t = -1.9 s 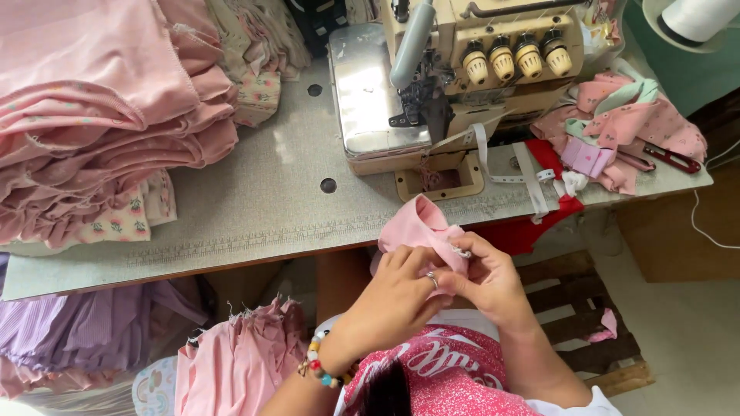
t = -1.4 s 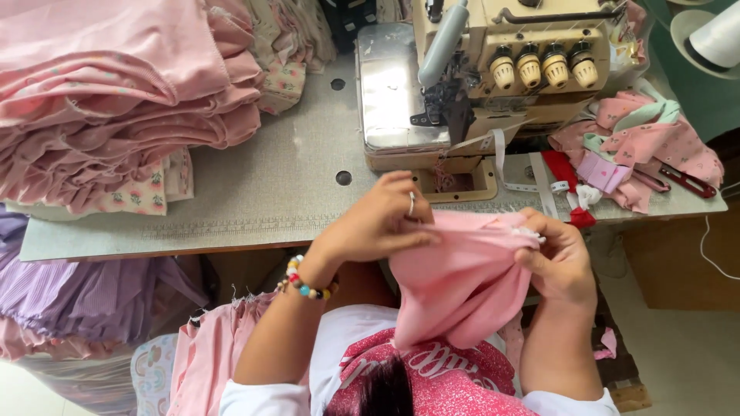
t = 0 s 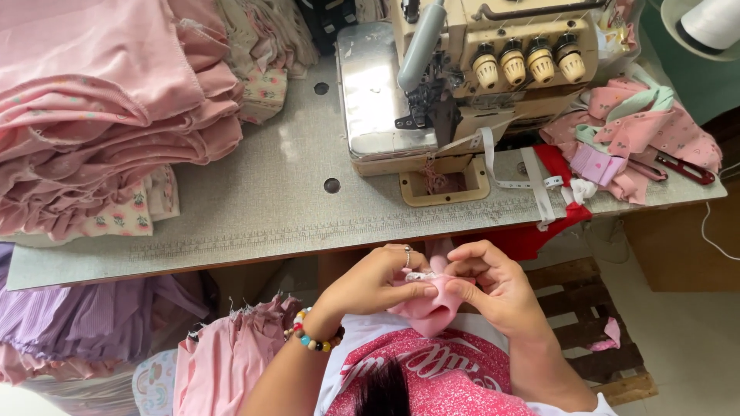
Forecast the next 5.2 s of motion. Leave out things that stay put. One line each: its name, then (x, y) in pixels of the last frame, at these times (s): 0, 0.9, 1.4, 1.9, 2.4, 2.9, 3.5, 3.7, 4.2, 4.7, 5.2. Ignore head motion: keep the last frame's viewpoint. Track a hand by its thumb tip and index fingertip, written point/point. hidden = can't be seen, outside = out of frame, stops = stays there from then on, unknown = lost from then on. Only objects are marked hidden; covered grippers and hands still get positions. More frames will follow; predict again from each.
pink sleeveless top: (428, 300) (400, 286) (356, 298) (351, 272) (347, 266) (381, 265) (408, 253) (405, 253) (393, 264) (332, 256) (357, 211)
left hand: (431, 291)/(423, 286) (387, 272)/(396, 267) (387, 262)/(357, 265) (330, 239)/(339, 238) (256, 255)/(256, 255) (282, 270)/(279, 259) (325, 244)/(322, 243) (321, 243)/(319, 241) (302, 263)/(300, 265) (237, 210)/(233, 215) (413, 139)/(405, 109)
right hand: (450, 284)/(453, 256) (432, 289)/(429, 282) (410, 298)/(400, 282) (408, 280)/(417, 278) (464, 257)/(460, 257) (488, 237)/(495, 242) (515, 213)/(522, 217) (515, 215)/(520, 218) (496, 232)/(509, 237) (460, 268)/(474, 246) (409, 299)/(415, 298)

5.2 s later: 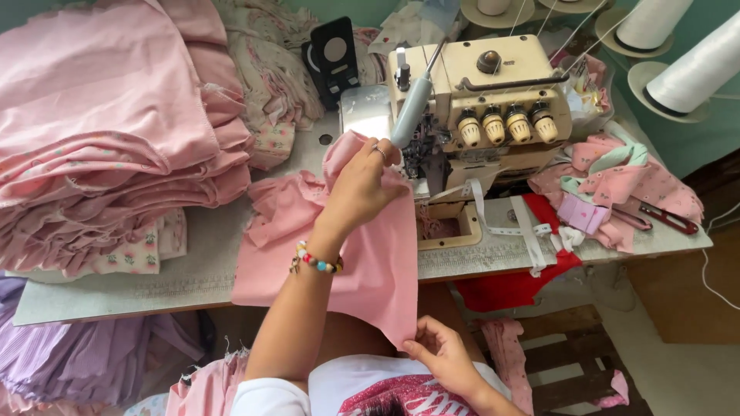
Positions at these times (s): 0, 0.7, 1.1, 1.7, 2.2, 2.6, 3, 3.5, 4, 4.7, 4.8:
pink sleeveless top: (353, 254) (336, 220) (341, 215) (356, 224) (356, 181) (347, 125) (324, 139) (405, 246) (510, 306) (387, 372) (392, 372)
left hand: (404, 190)/(397, 163) (417, 193)/(417, 172) (416, 191)/(401, 156) (370, 281)/(378, 272) (373, 219)/(398, 204) (371, 157)/(373, 154) (320, 135)/(327, 128) (403, 277)/(404, 272) (374, 316)/(369, 320) outside (338, 381)/(319, 399)
right hand: (402, 343)/(408, 343) (416, 325)/(421, 326) (417, 321)/(421, 323) (440, 349)/(441, 340) (427, 275)/(421, 265) (416, 192)/(410, 186) (399, 213)/(402, 205) (447, 198)/(461, 191) (605, 258)/(618, 241) (470, 384)/(466, 384) (449, 355)/(447, 346)

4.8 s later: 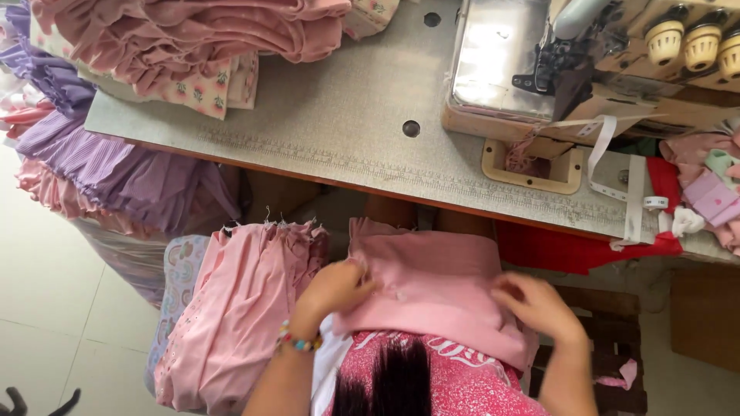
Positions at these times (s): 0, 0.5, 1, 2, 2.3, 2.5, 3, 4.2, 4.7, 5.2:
pink sleeveless top: (430, 291) (421, 280) (420, 279) (422, 279) (424, 279) (425, 279) (430, 280) (458, 242) (414, 223) (433, 218)
left hand: (376, 282)/(354, 291) (392, 243)/(398, 229) (411, 242)/(405, 227) (417, 242)/(415, 237) (416, 245)/(411, 244) (417, 243)/(411, 244) (428, 249)/(426, 236) (440, 210)/(438, 208) (415, 204)/(419, 201) (345, 195)/(344, 198)
right hand: (493, 295)/(491, 286) (422, 237)/(420, 229) (420, 238)/(421, 231) (424, 240)/(422, 240) (424, 241)/(429, 238) (426, 241)/(435, 239) (433, 242)/(441, 233) (465, 229)/(458, 223) (456, 235)/(456, 235) (555, 242)/(566, 241)

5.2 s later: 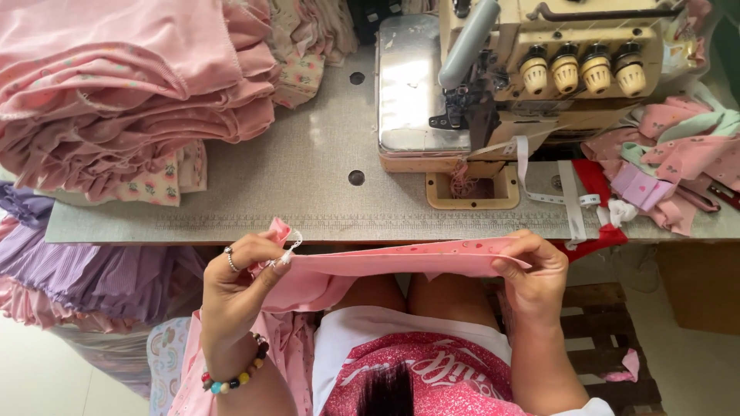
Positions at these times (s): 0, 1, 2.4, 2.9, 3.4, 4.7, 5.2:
pink sleeveless top: (376, 263) (328, 203) (383, 160) (384, 160) (390, 95) (380, 97) (376, 96)
white size label tape: hidden hidden hidden hidden hidden (509, 127) (490, 136)
left hand: (288, 261)/(287, 265) (335, 115)/(352, 98) (445, 282)/(463, 176) (399, 222)/(421, 213) (403, 125)/(430, 113) (444, 154)/(447, 145) (445, 145)/(442, 147)
right hand: (495, 261)/(506, 257) (427, 305)/(442, 277) (448, 305)/(448, 278) (452, 305)/(454, 292) (458, 205)/(461, 196) (511, 140)/(513, 130) (501, 127)/(491, 123)

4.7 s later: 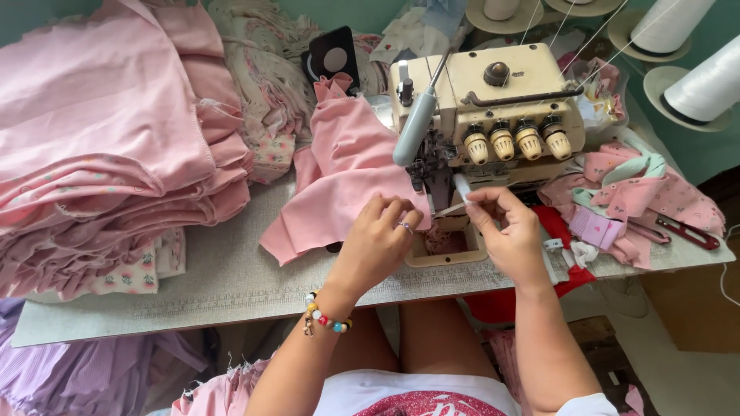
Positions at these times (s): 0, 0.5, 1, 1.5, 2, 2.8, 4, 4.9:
pink sleeveless top: (347, 179) (342, 181) (351, 177) (355, 174) (355, 174) (353, 180) (414, 270) outside
white size label tape: (467, 194) (450, 204) (512, 243) (504, 234) (509, 239) (502, 234) (485, 241) (485, 241)
left hand: (411, 224)/(413, 216) (411, 217)/(409, 219) (422, 218)/(426, 197) (420, 218)/(430, 207) (413, 223)/(420, 222) (419, 227)/(416, 223) (412, 279)/(405, 259) (267, 399)/(240, 338)
right hand: (470, 208)/(470, 199) (459, 198)/(448, 197) (444, 193)/(433, 194) (443, 180)/(435, 184) (440, 200)/(432, 194) (421, 225)/(420, 224) (469, 216)/(484, 222) outside/(313, 329)

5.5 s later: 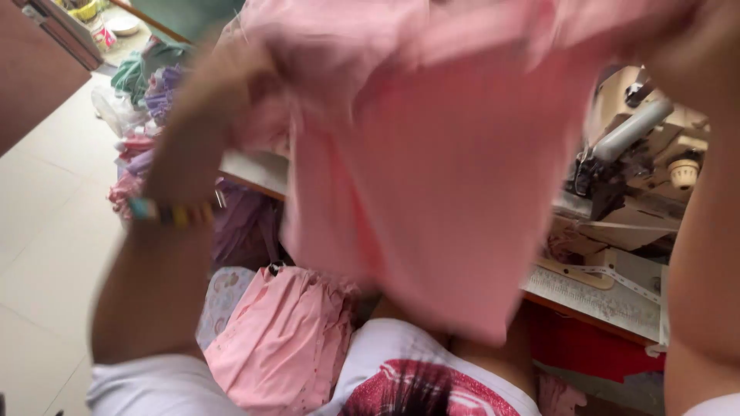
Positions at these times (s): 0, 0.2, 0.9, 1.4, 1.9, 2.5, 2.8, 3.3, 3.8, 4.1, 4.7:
pink sleeveless top: (428, 162) outside outside hidden hidden hidden hidden hidden hidden hidden hidden
pink dotted fabric strip: hidden hidden hidden hidden hidden outside (577, 415) outside (515, 329) (475, 310) (459, 313)
left hand: (267, 82)/(281, 79) (250, 47)/(261, 38) (321, 191)/(338, 176) (487, 375)/(489, 362) (461, 323)/(457, 310) (493, 341)/(490, 331) (499, 348)/(496, 339) (532, 378)/(528, 376) (497, 300)/(502, 299) (414, 250)/(416, 253) (359, 237)/(365, 233)
right hand: (656, 115)/(646, 91) (608, 21)/(602, 3) outside/(580, 325) outside outside (588, 384)/(587, 394) (604, 394)/(594, 393) outside (517, 341)/(520, 339) (519, 371)/(523, 361) (529, 364)/(533, 354)

